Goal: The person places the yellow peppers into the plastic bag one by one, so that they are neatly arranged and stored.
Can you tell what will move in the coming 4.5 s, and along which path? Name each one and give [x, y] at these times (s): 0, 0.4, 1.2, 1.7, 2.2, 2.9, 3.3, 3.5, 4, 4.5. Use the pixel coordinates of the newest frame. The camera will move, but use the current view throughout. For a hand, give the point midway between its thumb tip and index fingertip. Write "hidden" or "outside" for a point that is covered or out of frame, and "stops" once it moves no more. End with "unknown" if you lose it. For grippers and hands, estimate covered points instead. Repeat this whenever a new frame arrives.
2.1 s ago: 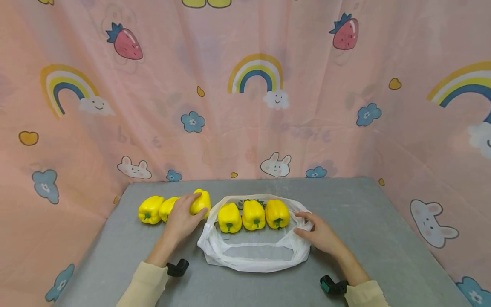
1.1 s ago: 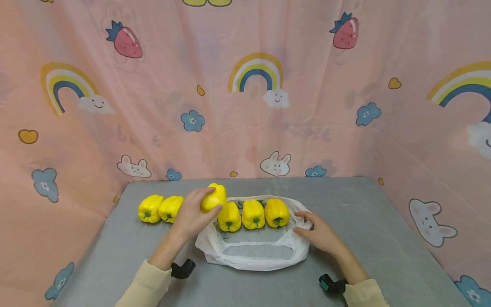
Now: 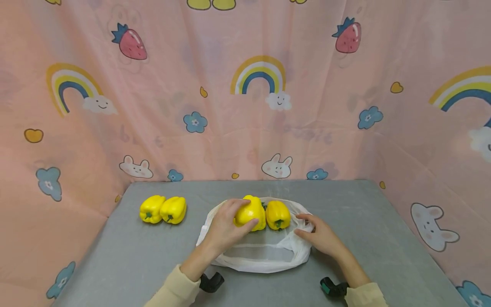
yellow bell pepper: [248, 212] [259, 223] [273, 237] [276, 242] [278, 244] [283, 245] stops
left hand: [261, 211] [272, 220] [284, 232] [286, 235] [287, 235] [291, 235] [282, 233] [274, 228] [252, 219] [222, 208]

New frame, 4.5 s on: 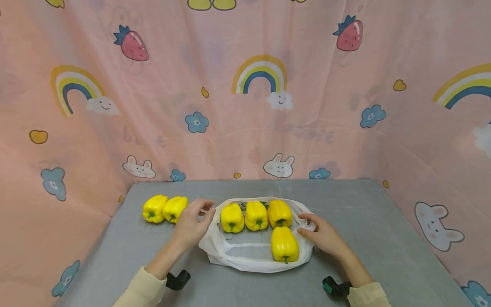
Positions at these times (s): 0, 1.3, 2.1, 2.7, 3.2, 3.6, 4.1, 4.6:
yellow bell pepper: [176, 209] [176, 209] [179, 210] [181, 210] [184, 209] [190, 207] [196, 203] [204, 203]
left hand: [223, 207] [185, 200] [187, 205] [193, 206] [196, 204] [202, 202] [208, 200] [217, 201]

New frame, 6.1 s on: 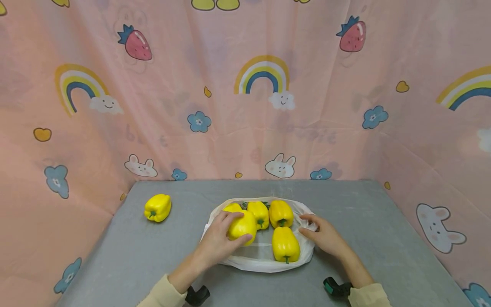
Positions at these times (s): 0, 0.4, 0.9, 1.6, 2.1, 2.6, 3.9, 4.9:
yellow bell pepper: [242, 228] [248, 235] [253, 242] [260, 245] stops
left hand: [256, 225] [261, 230] [266, 237] [269, 237] [269, 237] [255, 231] [196, 208] [163, 195]

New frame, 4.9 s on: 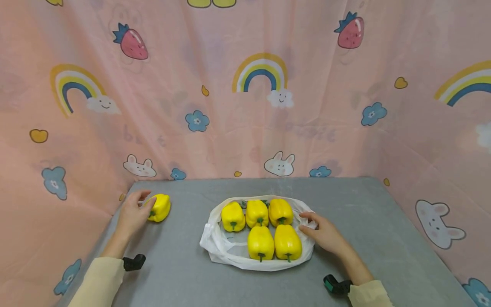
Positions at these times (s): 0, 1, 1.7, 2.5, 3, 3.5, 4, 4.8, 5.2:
yellow bell pepper: [158, 207] [157, 209] [159, 210] [175, 208] [189, 207] [201, 206] [213, 210] [228, 231] [229, 239]
left hand: [162, 195] [165, 202] [167, 202] [182, 200] [197, 199] [209, 200] [223, 206] [238, 224] [239, 231]

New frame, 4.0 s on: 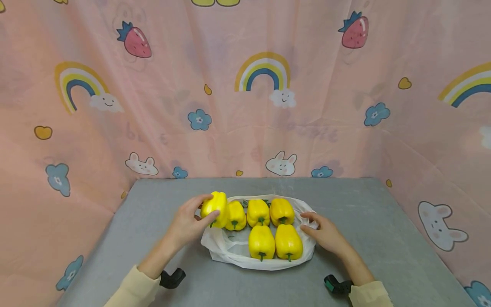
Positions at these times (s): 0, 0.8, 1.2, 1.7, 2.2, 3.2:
yellow bell pepper: [215, 209] [229, 230] [230, 238] [231, 239] [232, 241] hidden
left hand: [224, 205] [239, 223] [240, 230] stops

